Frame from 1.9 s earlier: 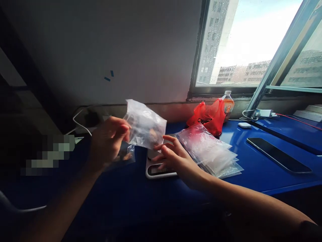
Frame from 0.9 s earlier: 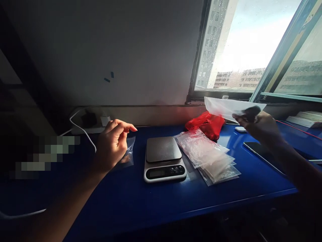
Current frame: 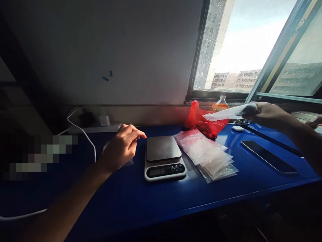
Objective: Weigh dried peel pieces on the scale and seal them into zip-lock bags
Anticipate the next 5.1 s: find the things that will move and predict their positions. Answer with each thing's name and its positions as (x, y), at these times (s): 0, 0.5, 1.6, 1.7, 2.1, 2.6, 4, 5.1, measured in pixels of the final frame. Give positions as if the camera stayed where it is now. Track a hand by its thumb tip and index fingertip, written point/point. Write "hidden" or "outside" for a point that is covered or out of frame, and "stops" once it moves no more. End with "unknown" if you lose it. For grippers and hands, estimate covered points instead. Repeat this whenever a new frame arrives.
clear zip-lock bag: (229, 113) hidden (171, 115) (171, 117) (163, 132) (180, 185) (180, 161) (201, 143)
left hand: (136, 137)/(146, 139) (140, 142)/(150, 145) (151, 133)/(152, 133) (152, 134)/(152, 136) (138, 133)/(134, 139) (154, 151)/(154, 152) (153, 143)/(150, 147) (120, 143)/(119, 141)

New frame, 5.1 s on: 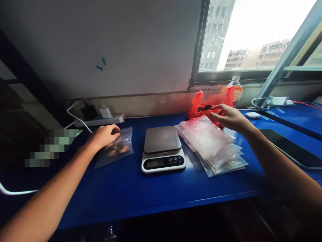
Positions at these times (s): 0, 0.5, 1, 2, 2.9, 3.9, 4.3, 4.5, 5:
clear zip-lock bag: (116, 148) (117, 151) (119, 150) (140, 181) (138, 179) (137, 110) (203, 102) (236, 92) (221, 96)
portion of brown dried peel: (118, 150) (118, 151) (117, 152) (131, 182) (128, 186) (161, 134) (226, 115) (255, 93) (225, 96)
left hand: (120, 134)/(120, 132) (119, 135)/(119, 133) (120, 135)/(119, 134) (158, 148)/(160, 151) (149, 147)/(150, 144) (103, 121)/(107, 122) (147, 141)/(143, 135) (144, 138)/(138, 125) (150, 145)/(152, 135)

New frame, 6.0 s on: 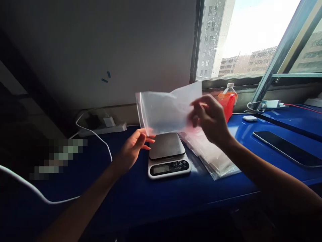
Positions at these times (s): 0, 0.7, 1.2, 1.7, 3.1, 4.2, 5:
clear zip-lock bag: (169, 111) (159, 124) (144, 152) (148, 165) (147, 159) (206, 138) hidden
left hand: (147, 134)/(152, 135) (130, 124)/(130, 133) (128, 125)/(127, 123) (135, 132)/(135, 128) (131, 130)/(129, 130) (141, 138)/(139, 134) (145, 150)/(147, 145)
right hand: (194, 101)/(196, 104) (169, 144)/(175, 130) (163, 153)/(164, 142) (170, 148)/(174, 128) (176, 135)/(174, 128) (208, 115)/(214, 116) (189, 175)/(189, 181)

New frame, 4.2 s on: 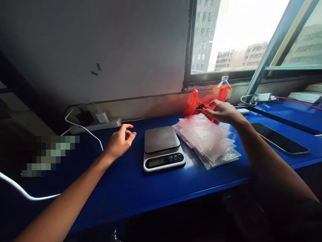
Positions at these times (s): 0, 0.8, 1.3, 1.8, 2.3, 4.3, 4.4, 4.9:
dark dried peel piece: hidden hidden hidden hidden hidden hidden (196, 97) (159, 131)
left hand: (135, 134)/(133, 129) (140, 145)/(142, 140) (140, 148)/(147, 143) (139, 148)/(144, 142) (128, 124)/(134, 124) (138, 130)/(140, 131) stops
right hand: (202, 109)/(208, 110) (183, 167)/(183, 173) (188, 169)/(182, 172) (180, 165)/(180, 172) (184, 114)/(180, 96) unknown

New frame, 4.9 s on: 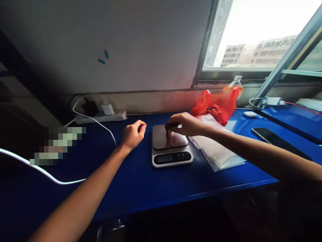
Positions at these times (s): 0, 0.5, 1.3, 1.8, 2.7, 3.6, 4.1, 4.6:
dark dried peel piece: (170, 129) (200, 112) (211, 109) (211, 111) (208, 114) (239, 106) (233, 129) (227, 123)
stack of clear zip-lock bags: (216, 147) (216, 147) (219, 141) (218, 140) (222, 141) (226, 139) (225, 150) (223, 153)
left hand: (146, 126)/(147, 128) (162, 132)/(164, 135) (227, 164)/(216, 138) (223, 173)/(226, 153) (232, 149)/(214, 132) (224, 152)/(223, 132) (225, 138)/(217, 126) (225, 130)/(212, 115)
right hand: (172, 129)/(169, 130) (201, 109)/(201, 110) (212, 110)/(209, 111) (213, 111)/(208, 112) (208, 115)/(203, 115) (240, 110)/(240, 106) (235, 126)/(233, 126) (228, 127)/(225, 124)

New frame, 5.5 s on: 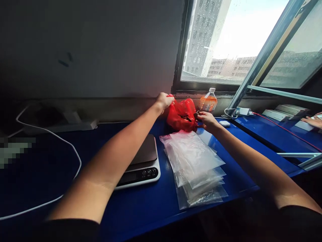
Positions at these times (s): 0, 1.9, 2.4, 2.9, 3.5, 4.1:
dark dried peel piece: (197, 116) (204, 210) (210, 172) (180, 113) (187, 112) (192, 118)
red plastic bag of peel: (181, 114) (168, 120) stops
left hand: (177, 97)/(175, 99) (199, 135)/(190, 131) (200, 141)/(195, 133) (180, 233)/(177, 198) outside/(178, 185) (177, 240)/(173, 225)
right hand: (193, 117)/(195, 116) (213, 232)/(202, 238) (214, 176)/(212, 179) (184, 119)/(179, 117) (188, 114)/(184, 113) (193, 124)/(191, 119)

